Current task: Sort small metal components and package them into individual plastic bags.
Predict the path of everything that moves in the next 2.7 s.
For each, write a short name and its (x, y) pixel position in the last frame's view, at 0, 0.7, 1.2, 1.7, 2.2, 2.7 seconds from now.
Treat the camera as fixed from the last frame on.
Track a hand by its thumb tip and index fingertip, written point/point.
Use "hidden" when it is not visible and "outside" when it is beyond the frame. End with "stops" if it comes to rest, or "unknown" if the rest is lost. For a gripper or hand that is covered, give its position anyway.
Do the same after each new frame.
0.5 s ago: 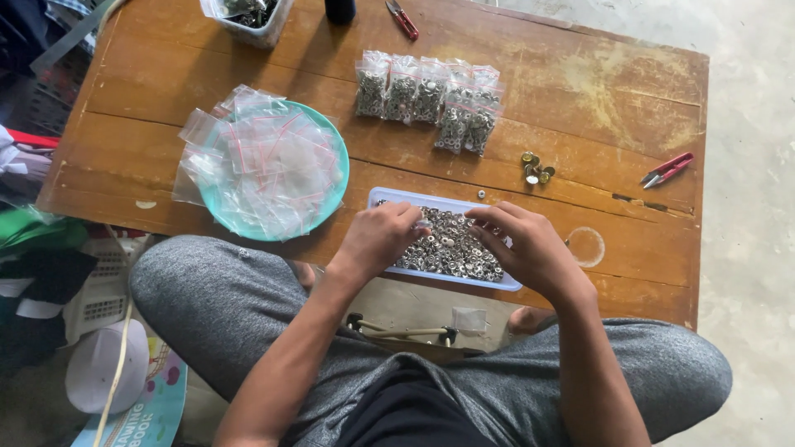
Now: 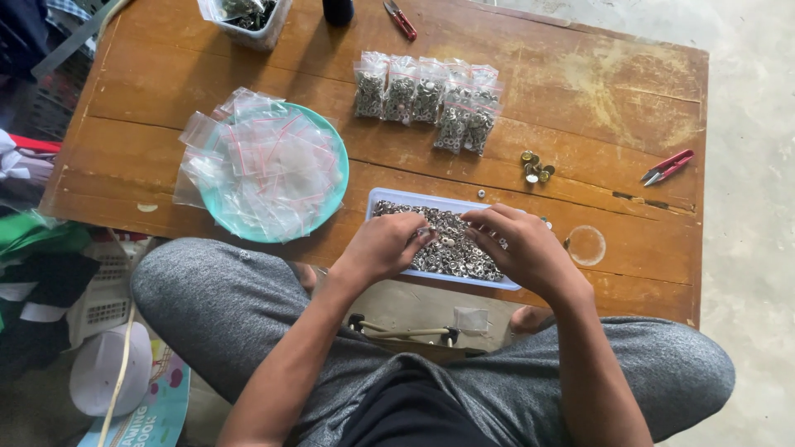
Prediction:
small clear zip bag of metal parts: (425, 232) (432, 232) (445, 228) (451, 217) (427, 126) (414, 117)
left hand: (430, 234)/(423, 238) (449, 238)/(444, 224) (462, 251)/(458, 221) (459, 246)/(450, 206) (395, 210)/(396, 197) (379, 200)/(378, 187)
right hand: (471, 236)/(462, 221) (454, 236)/(451, 230) (461, 213)/(458, 214) (463, 202)/(458, 202) (437, 113)/(430, 110) (443, 150)/(423, 127)

